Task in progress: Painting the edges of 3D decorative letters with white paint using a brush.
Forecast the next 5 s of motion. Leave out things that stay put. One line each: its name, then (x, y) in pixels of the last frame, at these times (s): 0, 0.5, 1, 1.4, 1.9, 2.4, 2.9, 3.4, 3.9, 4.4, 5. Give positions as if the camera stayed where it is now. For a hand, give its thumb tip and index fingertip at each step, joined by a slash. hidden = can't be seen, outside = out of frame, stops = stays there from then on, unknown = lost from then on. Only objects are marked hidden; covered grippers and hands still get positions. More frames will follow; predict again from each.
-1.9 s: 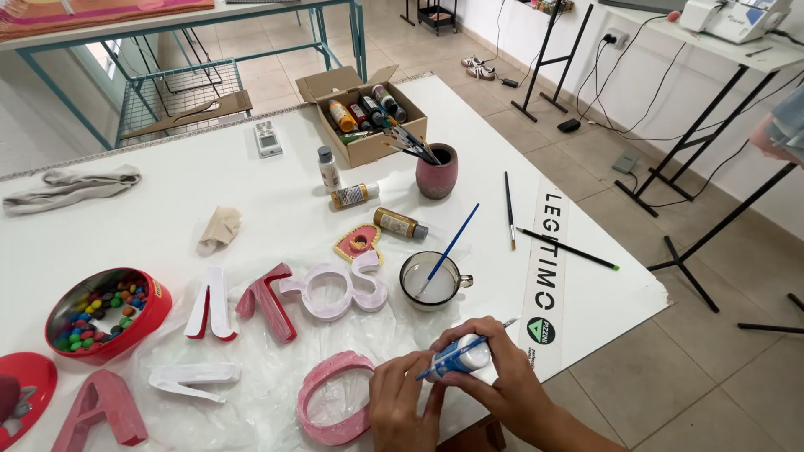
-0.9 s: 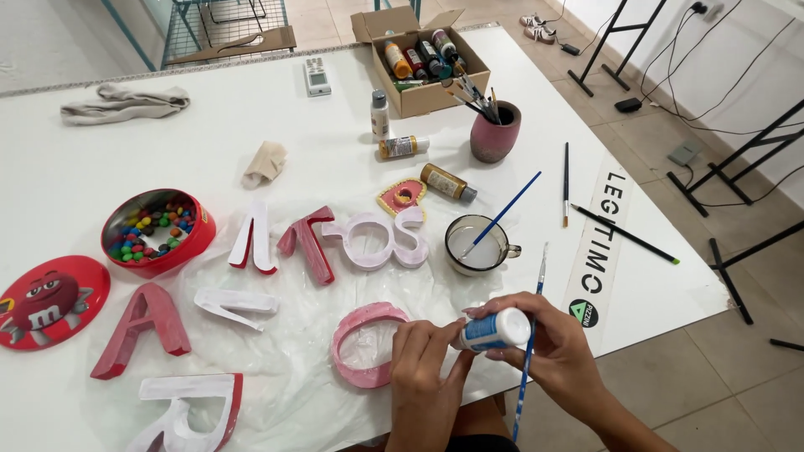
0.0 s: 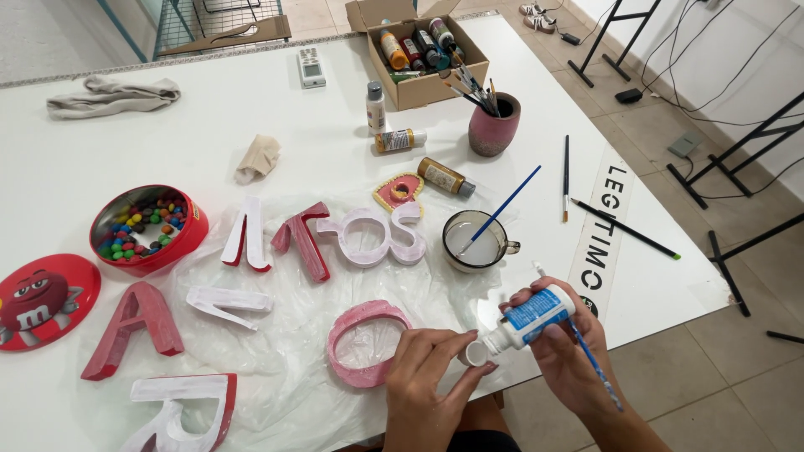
white paint bottle with blue label: (531, 318) (546, 321) (550, 322) (534, 333) (502, 337) (481, 333) (486, 334) (496, 336) (513, 326) (531, 320) (529, 324)
blue paintbrush with white paint stains: (579, 336) (595, 340) (594, 339) (585, 347) (529, 350) (501, 345) (510, 349) (527, 353) (554, 346) (572, 341) (566, 343)
small white bottle cap: (477, 353) (501, 356) (495, 353) (482, 352) hidden hidden hidden (459, 342) (474, 349) stops
left hand: (493, 361)/(473, 331) (520, 362)/(493, 334) (516, 359)/(487, 331) (510, 355)/(485, 328) (492, 346)/(479, 324) (419, 341)/(427, 309) (432, 343)/(431, 313) (473, 346)/(459, 329) (488, 357)/(478, 334) (493, 362)/(472, 334) (494, 359)/(469, 335)
right hand: (550, 328)/(534, 287) (566, 318)/(556, 288) (562, 315)/(560, 296) (537, 340)/(542, 302) (484, 352)/(488, 308) (467, 350)/(463, 316) (468, 353)/(468, 319) (479, 356)/(484, 314) (510, 344)/(503, 291) (543, 328)/(530, 290) (535, 320)/(531, 297)

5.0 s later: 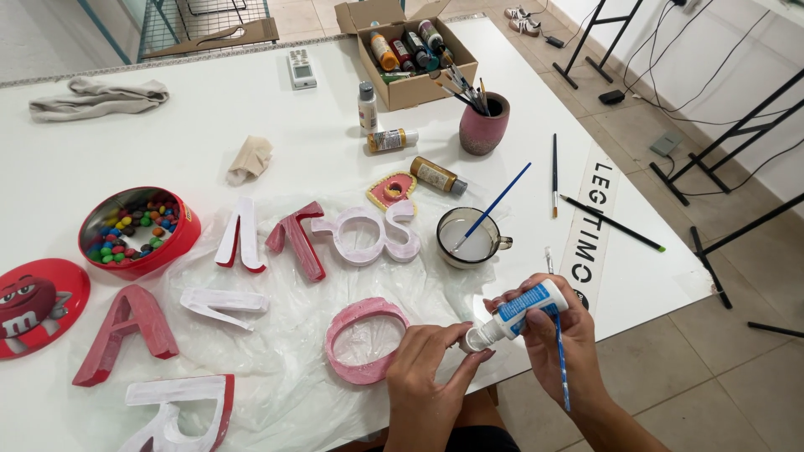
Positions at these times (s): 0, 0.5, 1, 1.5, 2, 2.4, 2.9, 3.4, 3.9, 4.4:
white paint bottle with blue label: (524, 313) (541, 308) (563, 289) (548, 277) stops
blue paintbrush with white paint stains: (559, 331) (578, 336) (604, 313) (576, 302) (610, 391) (608, 369) (547, 304) (518, 300) (548, 306) (495, 333)
small white bottle cap: (472, 342) (470, 336) (464, 325) (455, 327) stops
red and pink 3D letter O: (367, 340) (367, 340) (367, 340) (367, 340) (367, 340) (370, 346) (364, 361) (368, 354) (376, 349) (381, 368)
left hand: (490, 349)/(466, 326) (484, 346)/(463, 324) (469, 339)/(455, 315) (425, 362)/(384, 314) (364, 378)/(332, 344) (381, 387)/(372, 360) (361, 398)/(357, 379) (362, 388)/(365, 374) (388, 386)/(381, 369) (393, 416)/(378, 393)
right hand: (529, 310)/(524, 288) (547, 316)/(545, 284) (575, 298)/(580, 291) (545, 295)/(580, 291) (554, 375)/(588, 377) (577, 361)/(536, 321) (519, 300)/(498, 309) (496, 302)/(484, 313) (541, 304)/(517, 312) (505, 324)/(489, 333)

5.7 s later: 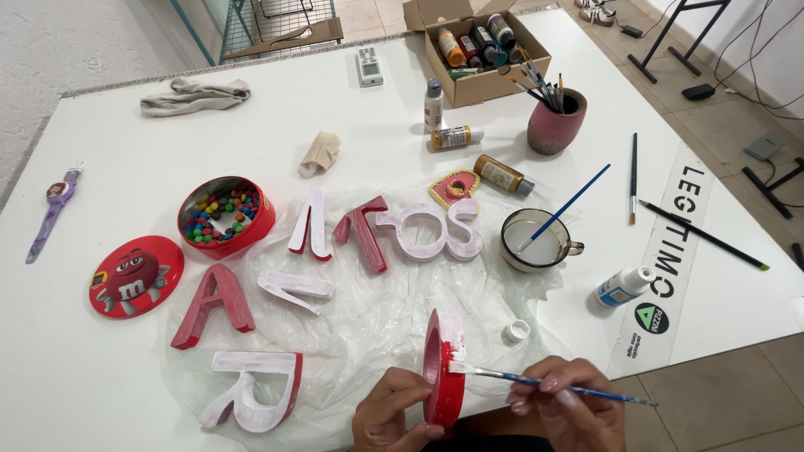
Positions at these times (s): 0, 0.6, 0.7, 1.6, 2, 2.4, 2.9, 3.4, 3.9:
blue paintbrush with white paint stains: (550, 384) (553, 384) (555, 381) (553, 381) (571, 386) (550, 393) (638, 372) (591, 336) (586, 285)
red and pink 3D letter O: (443, 367) (447, 366) (449, 364) (466, 371) (463, 368) (463, 368) (443, 354) (447, 372) (446, 375)
left hand: (442, 426)/(429, 389) (443, 425)/(431, 387) (446, 422)/(433, 386) (458, 424)/(450, 388) (454, 417)/(450, 384) (456, 417)/(451, 385) (444, 405)/(433, 374) (437, 424)/(430, 389) (432, 429)/(429, 394)
right hand: (556, 391)/(547, 389) (561, 386)/(545, 378) (562, 386)/(548, 377) (568, 385)/(552, 377) (584, 395)/(577, 390) (567, 403)/(547, 398) (622, 376)/(612, 367) (563, 348)/(531, 357) (561, 296)/(536, 313)

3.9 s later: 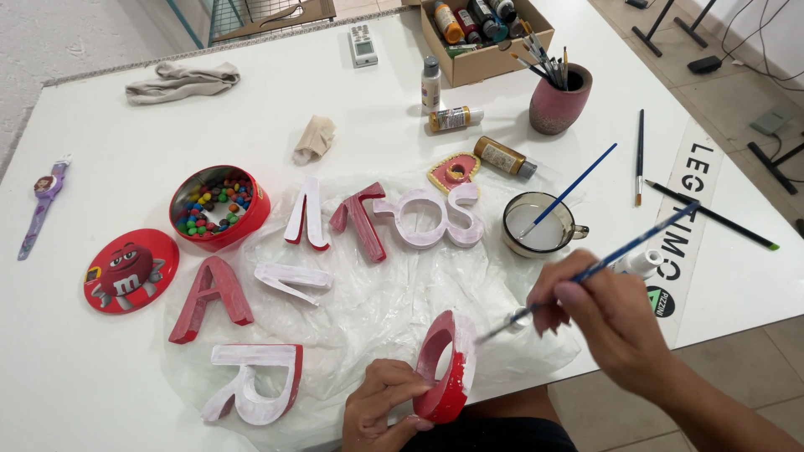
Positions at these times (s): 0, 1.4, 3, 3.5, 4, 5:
blue paintbrush with white paint stains: (588, 272) (555, 280) (574, 275) (562, 284) (548, 273) (526, 220)
right hand: (562, 285)/(536, 303) (535, 295)/(510, 319) (554, 276)/(529, 302) (543, 295)/(520, 320) (540, 272)/(524, 308) (520, 219)/(504, 249)

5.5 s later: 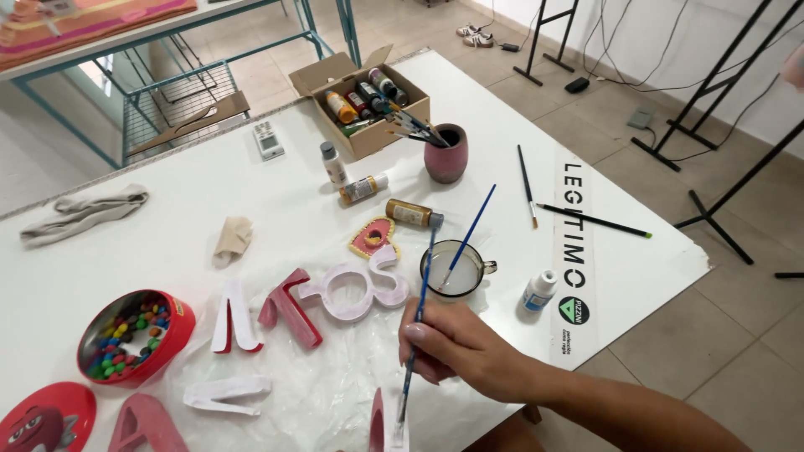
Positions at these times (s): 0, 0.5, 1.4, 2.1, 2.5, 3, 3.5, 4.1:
blue paintbrush with white paint stains: (418, 323) (446, 332) (467, 375) (475, 375) outside outside outside hidden
right hand: (408, 325)/(410, 360) (435, 338)/(425, 367) (452, 382)/(435, 408) (464, 383)/(442, 391) outside outside outside outside

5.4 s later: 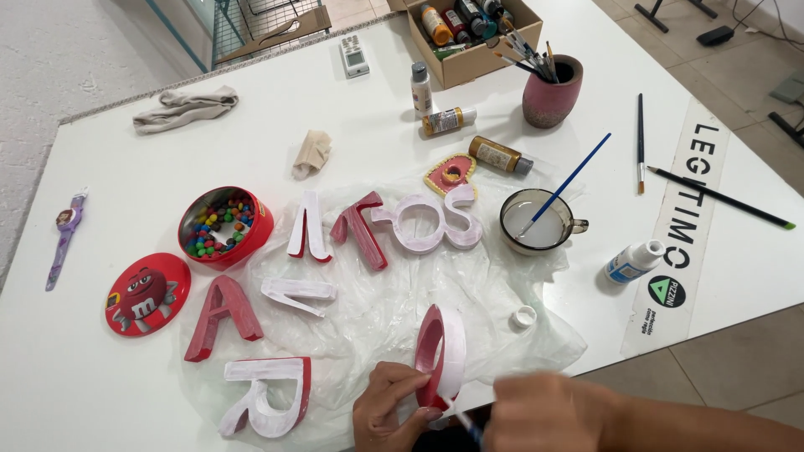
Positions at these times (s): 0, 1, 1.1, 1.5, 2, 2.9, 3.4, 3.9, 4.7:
blue paintbrush with white paint stains: (469, 424) (632, 271) (646, 264) (578, 301) (579, 296) (467, 267) (457, 266) (472, 281) (458, 272)
red and pink 3D letter O: (440, 358) (422, 365) (421, 353) (432, 324) stops
left hand: (441, 406)/(427, 377) (415, 417)/(414, 387) (437, 402)/(417, 372) (447, 362)/(439, 337) (445, 363)/(433, 336) (425, 396)/(425, 390) (415, 387)/(422, 390) stops
right hand: (499, 418)/(513, 426) (607, 270)/(575, 274) (614, 263)/(582, 266) (559, 300)/(552, 307) (559, 297)/(548, 305) (448, 280)/(446, 295) (437, 278)/(436, 296) (458, 288)/(451, 289) (444, 277)/(441, 282)

